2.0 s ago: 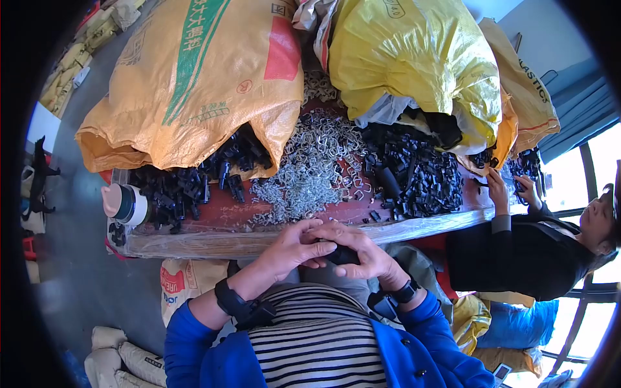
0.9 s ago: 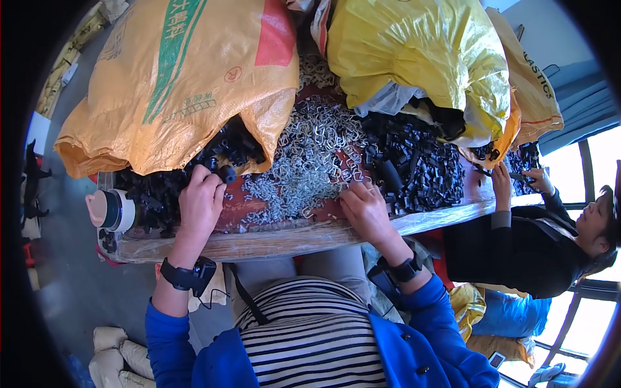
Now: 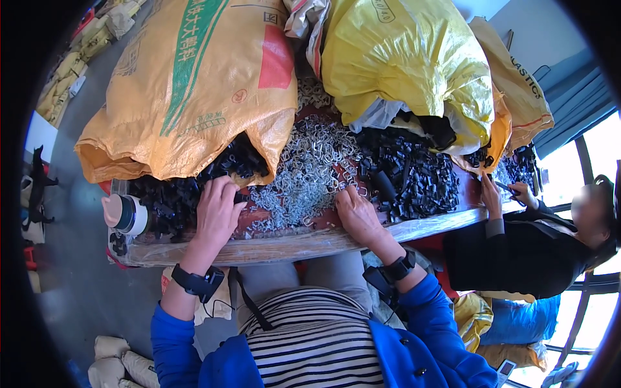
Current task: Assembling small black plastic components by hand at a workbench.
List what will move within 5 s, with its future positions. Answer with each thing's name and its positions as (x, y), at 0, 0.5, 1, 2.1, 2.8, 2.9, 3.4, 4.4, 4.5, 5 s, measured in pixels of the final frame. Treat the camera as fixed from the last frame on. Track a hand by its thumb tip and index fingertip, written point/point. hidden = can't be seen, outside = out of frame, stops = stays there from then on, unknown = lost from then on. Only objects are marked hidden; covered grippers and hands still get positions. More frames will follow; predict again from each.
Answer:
black plastic stem part: (239, 198) (283, 198) (296, 204) (289, 199) (302, 209) (302, 208) (318, 213) (325, 220) (324, 222) (320, 216)
left hand: (239, 199)/(237, 184) (298, 207)/(295, 198) (311, 216)/(309, 206) (305, 201)/(302, 203) (319, 212)/(316, 211) (320, 210)/(316, 212) (314, 209)/(324, 209) (318, 226)/(329, 224) (316, 223)/(327, 222) unknown
right hand: (341, 203)/(342, 201) (326, 203)/(326, 203) (322, 204)/(321, 200) (318, 207)/(319, 202) (327, 207)/(326, 204) (327, 209)/(324, 210) (332, 218)/(332, 220) (330, 233)/(331, 228) (336, 221)/(336, 216) (344, 172)/(345, 168)

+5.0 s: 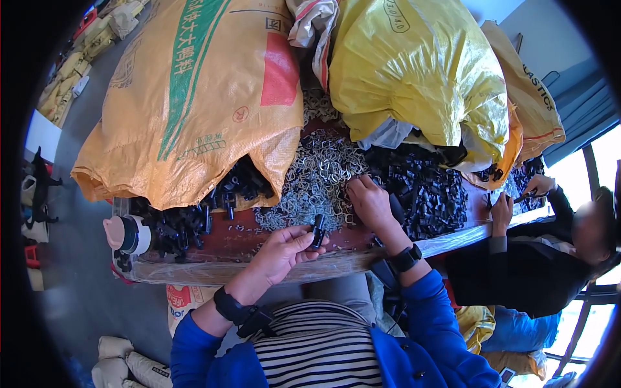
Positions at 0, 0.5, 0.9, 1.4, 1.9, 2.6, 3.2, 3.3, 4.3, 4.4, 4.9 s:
black plastic stem part: (326, 241) (321, 236) (319, 233) (318, 232) (326, 248) (325, 236) (330, 252) (329, 253) (289, 220) (289, 218) (312, 225)
metal wire clip: hidden (342, 231) (332, 235) (330, 236) (333, 251) hidden hidden hidden hidden hidden hidden
cream plastic piece: hidden hidden hidden hidden hidden hidden hidden hidden (301, 161) (312, 167) (341, 199)
right hand: (352, 191)/(353, 187) (352, 227)/(349, 227) (336, 242)/(333, 238) (337, 244)/(338, 239) (339, 256)/(342, 254) (333, 246)/(338, 244) (336, 266)/(341, 263) (334, 266)/(340, 264) (305, 170)/(309, 155) (316, 177)/(321, 162) (344, 205)/(343, 207)

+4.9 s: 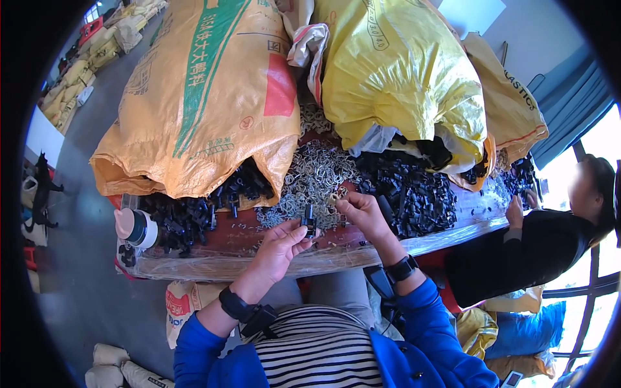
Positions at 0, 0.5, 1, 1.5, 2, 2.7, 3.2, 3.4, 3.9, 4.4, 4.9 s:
black plastic stem part: (309, 220) (318, 217) (315, 217) (321, 232) (319, 228) (320, 240) (316, 229) (314, 232) (320, 228) (322, 215) (318, 227)
cream plastic piece: (335, 199) (327, 227) (328, 226) (332, 238) (320, 235) (320, 244) (316, 233) (315, 237) (320, 233) (322, 220) (319, 231)
small black plastic clip: hidden hidden hidden hidden hidden hidden hidden (408, 197) (401, 196) (331, 218) (329, 239)
left hand: (303, 229)/(310, 222) (310, 226)/(318, 218) (306, 224)/(316, 217) (312, 237)/(320, 229) (312, 234)/(319, 231) (314, 242)/(322, 243) (311, 231)/(317, 232) (308, 234)/(316, 234) (313, 233)/(321, 233) (315, 221)/(321, 218) (312, 231)/(318, 228)
right hand: (337, 204)/(337, 207) (323, 214)/(319, 223) (334, 228)/(329, 220) (341, 232)/(335, 236) (326, 226)/(327, 230) (365, 215)/(368, 213) (394, 193)/(398, 191) (402, 192)/(403, 190) (400, 195)/(397, 192) (333, 222)/(334, 218) (330, 244)/(332, 235)

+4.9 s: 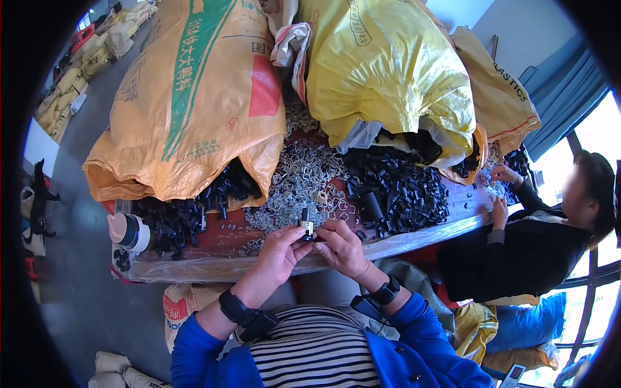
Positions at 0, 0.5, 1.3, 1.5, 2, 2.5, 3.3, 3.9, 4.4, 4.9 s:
black cylindrical housing: (372, 206) (372, 206) (372, 206) (372, 206) (365, 207) (374, 212) (333, 238) (334, 254) (334, 254) (377, 270)
black plastic stem part: (306, 225) (306, 220) (322, 236) (322, 235) (317, 227) (317, 243) (307, 241) hidden hidden hidden
cream plastic piece: (307, 229) (306, 225) (321, 239) (320, 241) (315, 232) (316, 248) (309, 241) hidden hidden hidden
left hand: (299, 230)/(306, 226) (299, 226)/(305, 223) (317, 242)/(323, 238) (316, 242)/(325, 239) (310, 228)/(319, 232) (310, 245)/(317, 238) (311, 241)/(313, 237) (317, 244)/(319, 239) (318, 240)/(323, 234) (303, 239)/(306, 233)
right hand: (318, 242)/(319, 233) (318, 233)/(320, 231) (325, 239)/(327, 233) (322, 243)/(326, 234) (361, 214)/(370, 195) (368, 221)/(378, 198) (326, 253)/(324, 230) (328, 273)/(321, 233) (342, 272)/(313, 233) (386, 263)/(371, 257)

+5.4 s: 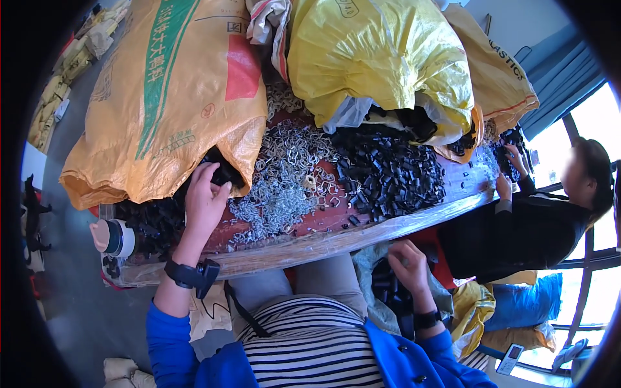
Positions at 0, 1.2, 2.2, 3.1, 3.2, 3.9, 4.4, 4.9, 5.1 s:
black plastic stem part: hidden hidden hidden hidden hidden (284, 229) (298, 228) (304, 240) (301, 238)
left hand: (227, 185)/(218, 166) (305, 240)/(306, 232) (305, 229)/(301, 231) (227, 176)/(222, 164) (227, 176)/(223, 163) (281, 212)/(294, 219) (293, 225)/(302, 220) (298, 246)/(306, 237) (291, 238)/(303, 235)
right hand: (391, 258)/(393, 252) (310, 233)/(305, 224) (310, 223)/(302, 215) (309, 216)/(307, 217) (310, 216)/(308, 217) (304, 237)/(305, 231) (305, 237)/(305, 231) (308, 253)/(309, 248) (309, 242)/(311, 236)

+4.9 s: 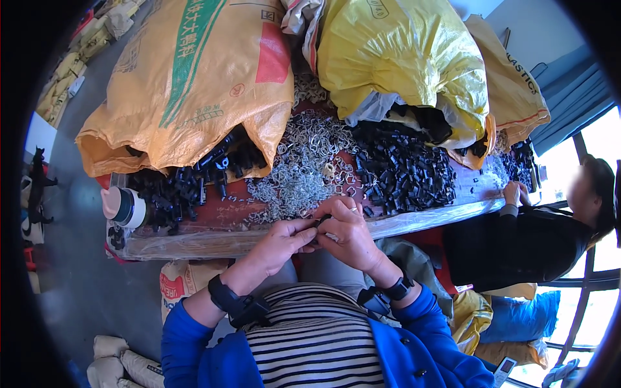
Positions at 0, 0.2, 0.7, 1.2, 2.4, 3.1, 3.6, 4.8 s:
cream plastic piece: (328, 172) (328, 172) (328, 172) (328, 172) (328, 172) (328, 172) (328, 172) (326, 208)
black plastic stem part: (319, 225) (317, 223) (310, 204) (314, 210) (319, 196) (321, 203) (324, 209) (319, 207)
metal wire clip: hidden hidden hidden (344, 181) (334, 199) (331, 203) (330, 210) hidden
left hand: (312, 231)/(321, 223) (306, 222)/(318, 221) (300, 204)/(312, 205) (302, 213)/(314, 211) (306, 201)/(318, 196) (310, 207)/(318, 203) (315, 215)/(323, 209) (309, 211)/(317, 208)
right hand: (323, 239)/(325, 233) (325, 227)/(328, 222) (346, 179)/(345, 171) (344, 190)/(339, 188) (333, 207)/(334, 209) (338, 201)/(337, 204) (331, 219)/(335, 214) (333, 205)/(333, 206)

